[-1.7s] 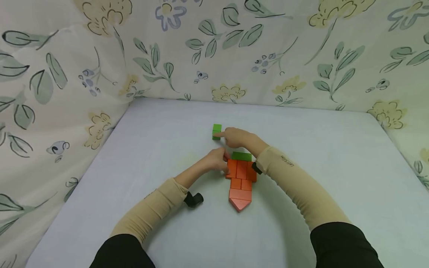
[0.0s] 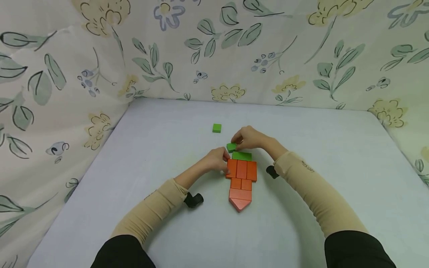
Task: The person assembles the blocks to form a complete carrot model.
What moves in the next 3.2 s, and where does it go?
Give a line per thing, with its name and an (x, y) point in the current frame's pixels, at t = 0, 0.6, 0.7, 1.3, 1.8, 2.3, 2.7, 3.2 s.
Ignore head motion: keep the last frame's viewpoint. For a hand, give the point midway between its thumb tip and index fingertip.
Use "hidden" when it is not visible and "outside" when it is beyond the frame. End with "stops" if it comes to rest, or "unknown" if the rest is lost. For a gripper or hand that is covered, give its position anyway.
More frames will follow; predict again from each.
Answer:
small green cube block: (217, 128) (217, 128) (217, 128) (217, 129) (232, 132) (247, 139) (258, 149) (253, 151)
right hand: (233, 147) (234, 147) (233, 146) (217, 131) (232, 131) (247, 140) (259, 149) (254, 152)

